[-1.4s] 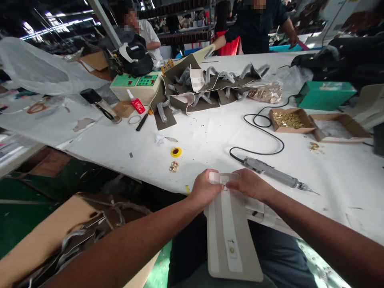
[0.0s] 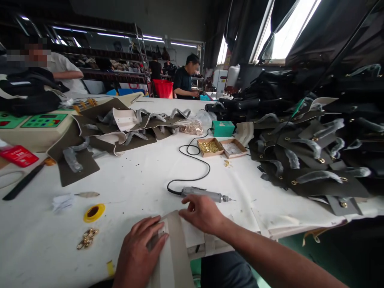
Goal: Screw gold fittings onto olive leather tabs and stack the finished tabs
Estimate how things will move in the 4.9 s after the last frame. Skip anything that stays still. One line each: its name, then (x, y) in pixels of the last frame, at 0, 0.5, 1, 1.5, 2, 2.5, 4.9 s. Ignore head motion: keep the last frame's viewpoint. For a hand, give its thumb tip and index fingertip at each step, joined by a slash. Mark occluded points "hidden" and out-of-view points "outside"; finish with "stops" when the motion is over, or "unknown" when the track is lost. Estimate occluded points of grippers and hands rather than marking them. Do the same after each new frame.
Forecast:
right hand: (182, 212)/(183, 205) (238, 169)/(237, 169) (238, 173)/(238, 175) (264, 180)/(263, 182) (266, 189)/(265, 189) (266, 190)/(266, 190) unknown

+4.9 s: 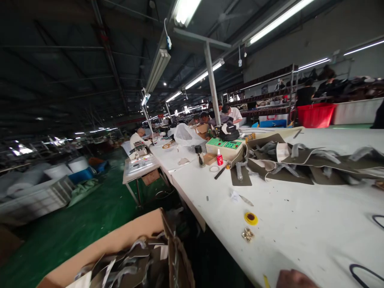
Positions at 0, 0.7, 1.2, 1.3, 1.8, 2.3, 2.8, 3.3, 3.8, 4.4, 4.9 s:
gray electric screwdriver: outside outside outside outside outside outside outside outside outside outside (377, 268)

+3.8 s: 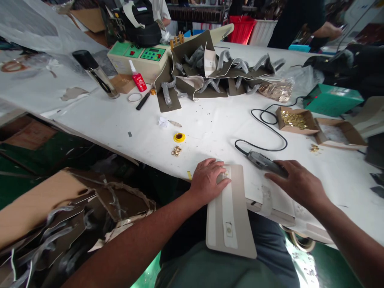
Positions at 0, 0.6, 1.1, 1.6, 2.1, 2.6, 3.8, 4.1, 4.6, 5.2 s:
olive leather tab with beige back and wrapped handle: (229, 210) (229, 210) (228, 211) (229, 210) (229, 211) (229, 211) (228, 207) (229, 216) (230, 212) (238, 204)
gray electric screwdriver: (276, 169) (279, 144) (256, 141) (253, 143) (247, 143) (246, 147) (278, 165) (286, 168) stops
left hand: (228, 180)/(227, 173) (229, 180)/(229, 171) (230, 180)/(229, 171) (230, 179)/(228, 171) (230, 180)/(229, 170) (230, 180)/(229, 171) (225, 179)/(222, 172) (230, 185)/(227, 176) (220, 183)/(225, 180) (231, 187)/(234, 181)
right hand: (268, 171)/(274, 162) (260, 148)/(262, 154) (232, 146)/(239, 159) (229, 150)/(235, 162) (227, 153)/(236, 166) (225, 155)/(234, 161) (262, 170)/(265, 163) (238, 192)/(232, 194) (244, 200)/(244, 185) (248, 191)/(245, 191)

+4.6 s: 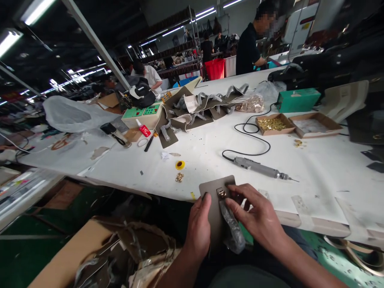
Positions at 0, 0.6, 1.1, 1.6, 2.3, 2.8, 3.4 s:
olive leather tab with beige back and wrapped handle: (221, 216) (224, 207) (228, 208) (227, 218) (236, 197) (216, 184) (220, 190)
left hand: (208, 194)/(216, 192) (214, 194)/(221, 190) (223, 194)/(229, 198) (217, 191)/(224, 190) (227, 197)/(233, 193) (218, 188)/(222, 201) (217, 190)/(222, 200)
right hand: (229, 203)/(226, 191) (227, 194)/(227, 195) (231, 196)/(223, 191) (232, 200)/(221, 192) (243, 175)/(242, 184) (228, 211)/(230, 205) (234, 215)/(226, 210)

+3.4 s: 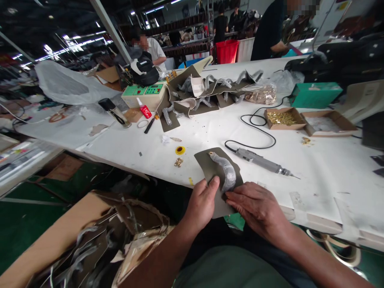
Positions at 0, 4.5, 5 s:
olive leather tab with wrapped handle: (167, 115) (152, 113) (148, 142)
right hand: (232, 202)/(225, 198) (164, 125)/(164, 124) unknown

